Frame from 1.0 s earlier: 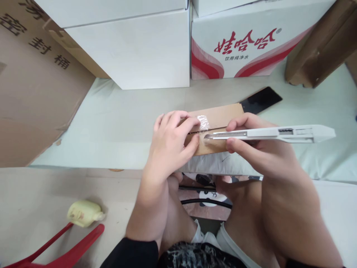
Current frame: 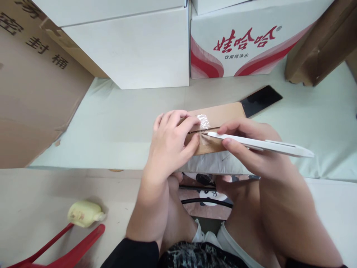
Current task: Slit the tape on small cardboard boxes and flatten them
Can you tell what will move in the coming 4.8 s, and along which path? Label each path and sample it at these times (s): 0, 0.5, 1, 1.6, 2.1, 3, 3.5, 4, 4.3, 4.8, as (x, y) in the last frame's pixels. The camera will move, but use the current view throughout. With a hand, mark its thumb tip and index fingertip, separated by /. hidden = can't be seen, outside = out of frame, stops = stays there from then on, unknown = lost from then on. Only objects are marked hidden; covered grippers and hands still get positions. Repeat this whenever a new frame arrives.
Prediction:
white utility knife: (261, 144) (258, 145) (262, 145) (264, 145) (266, 144) (332, 121) hidden hidden hidden hidden
left hand: (195, 133)/(199, 127) (196, 132)/(199, 126) (195, 132)/(199, 127) (195, 132)/(199, 127) (195, 132)/(200, 127) (194, 131)/(198, 127) (194, 131)/(198, 126) (193, 130)/(198, 126) (187, 125)/(192, 125) (166, 118)/(162, 133)
right hand: (219, 139)/(217, 139) (219, 139)/(217, 140) (225, 138)/(223, 143) (225, 139)/(225, 142) (227, 138)/(226, 141) (296, 112)/(312, 113) (236, 122)/(228, 129) (244, 123)/(242, 121) (245, 121)/(249, 129) (248, 120)/(249, 129)

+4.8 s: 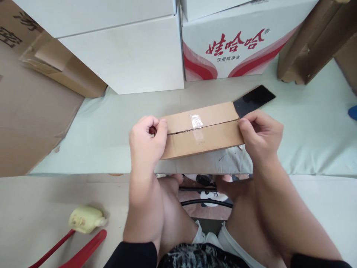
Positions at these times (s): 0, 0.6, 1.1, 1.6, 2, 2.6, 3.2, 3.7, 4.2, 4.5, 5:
white utility knife: hidden hidden hidden hidden (283, 103) (301, 117) (301, 119) (288, 120) (283, 119) (281, 119) (264, 120)
left hand: (161, 122)/(157, 136) (164, 122)/(163, 131) (166, 123)/(166, 131) (166, 124)/(166, 131) (166, 123)/(165, 132) (168, 123)/(166, 131) (169, 124)/(168, 131) stops
right hand: (240, 120)/(241, 129) (243, 119)/(242, 129) (230, 125)/(232, 127) unknown

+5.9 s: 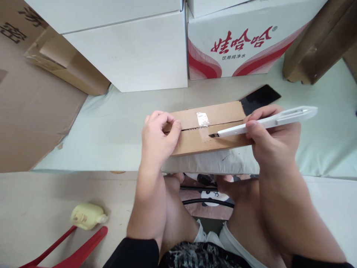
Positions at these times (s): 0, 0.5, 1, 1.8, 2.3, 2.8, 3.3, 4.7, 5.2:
small brown cardboard box: (209, 128) (209, 128) (205, 126) (201, 125) (200, 126) (201, 127) (203, 130) stops
white utility knife: (267, 123) (309, 116) hidden hidden (244, 142) stops
left hand: (175, 122)/(175, 129) (175, 122)/(174, 129) (167, 120)/(167, 126) (163, 119)/(161, 114) (166, 120)/(168, 112) (167, 119)/(168, 118) (162, 117)/(164, 124) (168, 118)/(166, 129) (165, 124)/(162, 141)
right hand: (242, 121)/(245, 123) (296, 106)/(307, 110) (232, 127)/(232, 130) (251, 120)/(245, 111) (246, 121)/(236, 111) (247, 126)/(234, 111) (257, 122)/(232, 124) (238, 129)/(223, 134) (233, 140)/(219, 141)

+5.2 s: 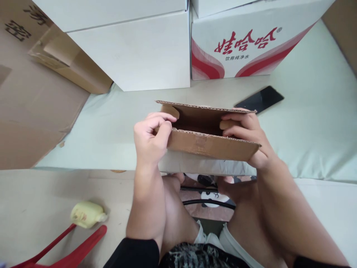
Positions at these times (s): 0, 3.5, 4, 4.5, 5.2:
small brown cardboard box: (208, 132) (151, 97) (215, 45) outside (326, 35)
right hand: (236, 140)/(221, 141) (226, 135)/(215, 123) (257, 120)/(246, 111) (330, 94)/(336, 78) (317, 98)/(317, 90)

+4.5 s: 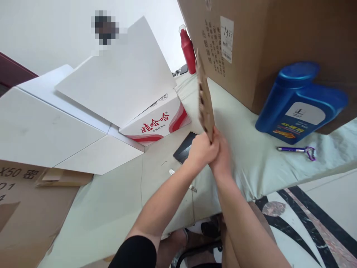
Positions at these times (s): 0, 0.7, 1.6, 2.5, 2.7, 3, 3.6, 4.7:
small brown cardboard box: (66, 177) (66, 177) (66, 177) (66, 177) (68, 179) (76, 173) (124, 188) (145, 182)
left hand: (218, 135)/(217, 143) (194, 129)/(189, 137) (91, 219)/(95, 230) (81, 232)/(88, 240) (82, 232)/(88, 240) (81, 232)/(85, 241) (38, 261)/outside (108, 190)/(121, 180)
right hand: (208, 141)/(209, 128) (204, 145)/(205, 137) (117, 197)/(116, 185) (68, 199)/(69, 197) (66, 197)/(61, 196) (70, 193)/(74, 191) (132, 204)/(131, 211) (160, 183)/(157, 173)

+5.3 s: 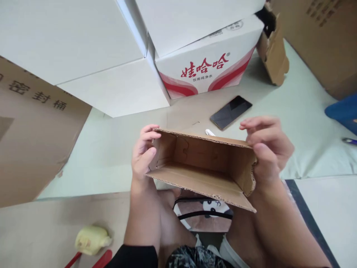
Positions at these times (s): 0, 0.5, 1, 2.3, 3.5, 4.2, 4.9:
white utility knife: (210, 133) hidden hidden hidden hidden hidden (259, 118)
small brown cardboard box: (202, 164) (204, 155) (196, 151) (190, 151) (194, 153) (200, 144) (201, 144)
left hand: (156, 150)/(159, 138) (163, 144)/(170, 131) (164, 138)/(152, 135) (143, 137)/(152, 128) (163, 141)/(162, 145) (191, 159)/(196, 147) (191, 159)/(196, 153)
right hand: (252, 144)/(245, 148) (241, 140)/(229, 134) unknown

